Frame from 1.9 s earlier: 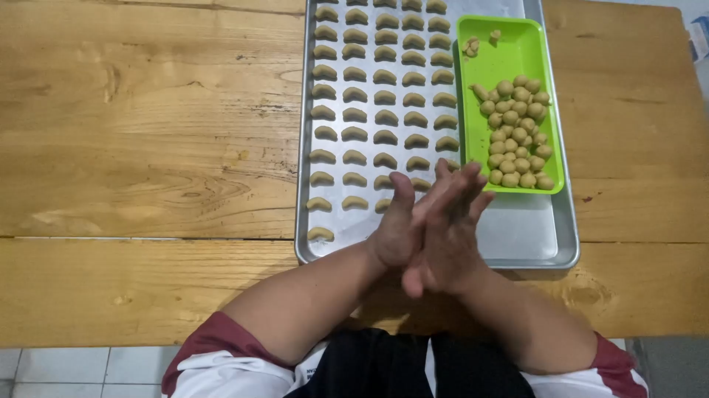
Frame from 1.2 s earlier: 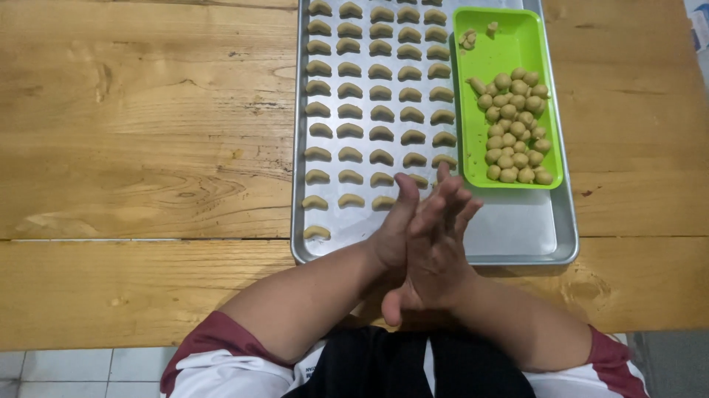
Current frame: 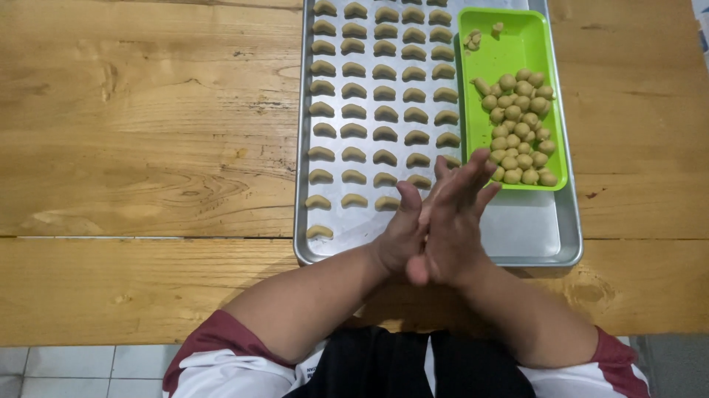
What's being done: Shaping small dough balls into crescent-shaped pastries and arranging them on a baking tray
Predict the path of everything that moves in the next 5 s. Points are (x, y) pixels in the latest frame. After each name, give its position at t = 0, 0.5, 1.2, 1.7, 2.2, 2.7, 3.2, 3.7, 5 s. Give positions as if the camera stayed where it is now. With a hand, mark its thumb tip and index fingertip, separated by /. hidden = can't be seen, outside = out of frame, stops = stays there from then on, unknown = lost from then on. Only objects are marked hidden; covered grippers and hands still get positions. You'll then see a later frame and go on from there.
small tan dough piece: hidden (433, 225) (433, 217) (381, 227) (347, 233) (342, 231) (346, 232) (358, 230) hidden
left hand: (397, 196)/(484, 160) (376, 168)/(475, 159) (440, 173)/(441, 137) (437, 171)/(432, 141) (338, 204)/(338, 183) (336, 225)/(336, 221) (337, 231)/(336, 231) (353, 218)/(356, 204) (394, 136)/(469, 152)
right hand: (407, 284)/(464, 161) (412, 214)/(500, 130) (429, 221)/(427, 206) (426, 203)/(421, 202) (359, 234)/(359, 221) (369, 231)/(364, 219) (369, 236)/(361, 228) (497, 160)/(498, 147) (468, 192)/(468, 119)

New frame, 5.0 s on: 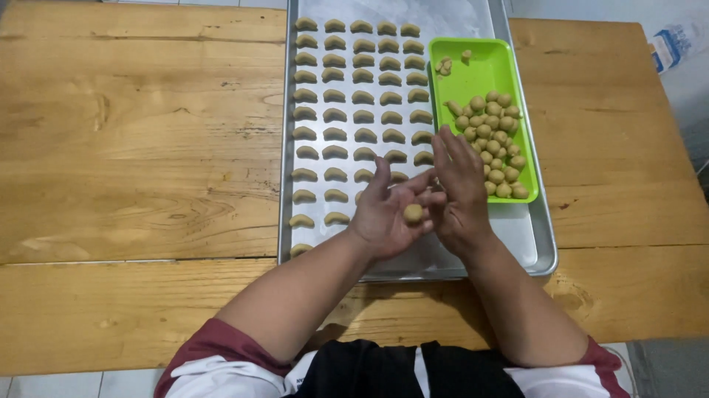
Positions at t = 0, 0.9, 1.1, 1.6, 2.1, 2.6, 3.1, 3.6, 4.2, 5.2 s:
small tan dough piece: (413, 213) hidden hidden hidden (409, 239) hidden hidden hidden hidden hidden
left hand: (370, 157)/(442, 169) (367, 172)/(438, 170) (382, 178)/(447, 175) (378, 184)/(449, 182) (363, 172)/(452, 162) (386, 185)/(460, 181) (369, 172)/(453, 179) (375, 186)/(438, 177) (378, 183)/(449, 167) (383, 183)/(445, 180)
right hand: (436, 208)/(434, 139) (367, 306)/(413, 190) (388, 232)/(452, 159) (357, 323)/(410, 209) (381, 266)/(448, 170) (380, 254)/(449, 161) (405, 261)/(432, 155) (370, 320)/(406, 202) (406, 249)/(468, 153) (374, 312)/(415, 197)

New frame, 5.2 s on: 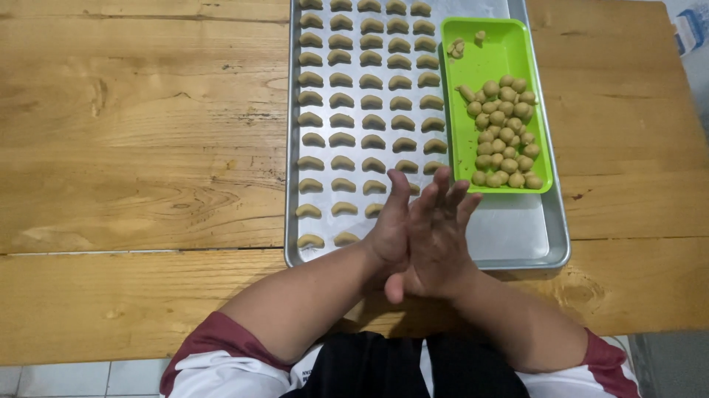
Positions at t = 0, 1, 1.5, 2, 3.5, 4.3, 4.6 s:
small tan dough piece: hidden (416, 223) hidden hidden hidden (434, 226) (430, 223)
left hand: (396, 173)/(461, 171) (365, 157)/(434, 158) (429, 187)/(481, 179) (398, 185)/(476, 147) (407, 199)/(465, 170) (397, 196)/(454, 163) (400, 185)/(473, 160)
right hand: (384, 305)/(430, 188) (427, 240)/(444, 163) (417, 238)/(466, 142) (386, 311)/(436, 188) (439, 238)/(501, 130) (444, 229)/(510, 132) (424, 251)/(482, 145)

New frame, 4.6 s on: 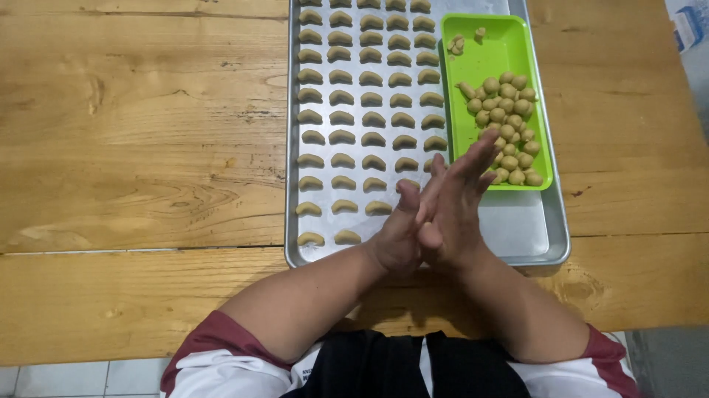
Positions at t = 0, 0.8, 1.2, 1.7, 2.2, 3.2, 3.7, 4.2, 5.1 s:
small tan dough piece: (431, 219) (420, 212) (394, 223) (371, 233) (377, 232) stops
left hand: (399, 181)/(473, 154) (433, 166)/(440, 136) (430, 171)/(424, 140) (349, 209)/(351, 191) (356, 235)/(359, 234) (333, 244)/(336, 231) (341, 244)/(345, 231) (333, 219)/(334, 202) (344, 241)/(347, 233)
right hand: (425, 247)/(482, 139) (417, 213)/(413, 204) (418, 203)/(414, 214) (378, 237)/(373, 225) (391, 237)/(383, 225) (418, 207)/(414, 197) (419, 209)/(413, 200) (419, 208)/(413, 195) (426, 201)/(421, 187)

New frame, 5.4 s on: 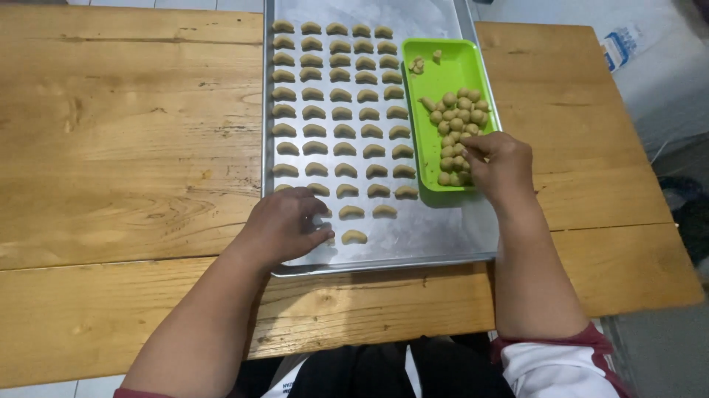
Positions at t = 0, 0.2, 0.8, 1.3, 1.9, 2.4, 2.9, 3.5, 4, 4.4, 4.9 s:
small tan dough piece: hidden hidden hidden hidden hidden hidden (390, 223) (384, 221) (380, 220) (376, 219) hidden
left hand: (329, 233)/(324, 215) (329, 219)/(329, 202) (361, 142)/(373, 124) (325, 162)/(415, 153) (336, 183)/(429, 162) (334, 196)/(428, 148) (360, 197)/(429, 166) (317, 176)/(413, 162) (317, 169)/(392, 164) (322, 169)/(396, 165) (345, 260)/(395, 153)
right hand: (467, 151)/(463, 140) (449, 170)/(446, 162) (441, 165)/(438, 151) (365, 260)/(356, 159) (374, 238)/(416, 142) (351, 327)/(373, 208) (377, 240)/(429, 142) (340, 298)/(385, 192) (372, 228)/(363, 222) (372, 251)/(377, 166) (357, 287)/(379, 178)

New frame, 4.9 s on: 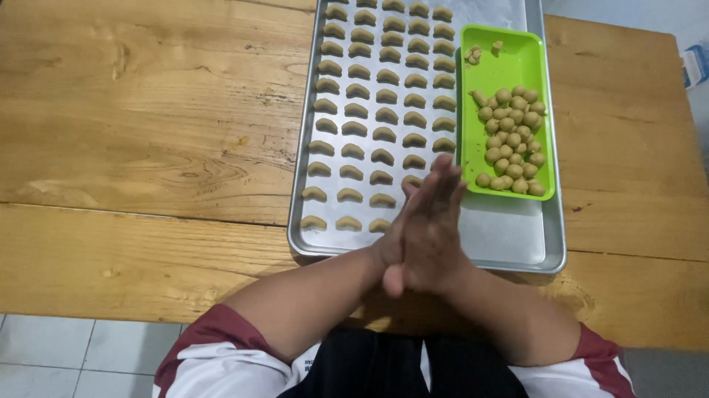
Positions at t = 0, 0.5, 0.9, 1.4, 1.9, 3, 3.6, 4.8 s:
small tan dough piece: hidden hidden hidden hidden hidden (418, 224) (429, 210) (421, 228)
left hand: (383, 256)/(451, 153) (377, 176)/(465, 163) (380, 163)/(468, 171) (384, 199)/(460, 163) (389, 228)/(456, 154) (423, 178)/(424, 133) (426, 173)/(424, 145) (402, 229)/(402, 230)
right hand: (387, 284)/(429, 176) (392, 287)/(436, 181) (386, 284)/(443, 178) (422, 243)/(487, 139) (399, 291)/(441, 171) (422, 229)/(418, 219) (422, 212)/(425, 209) (428, 236)/(425, 226)

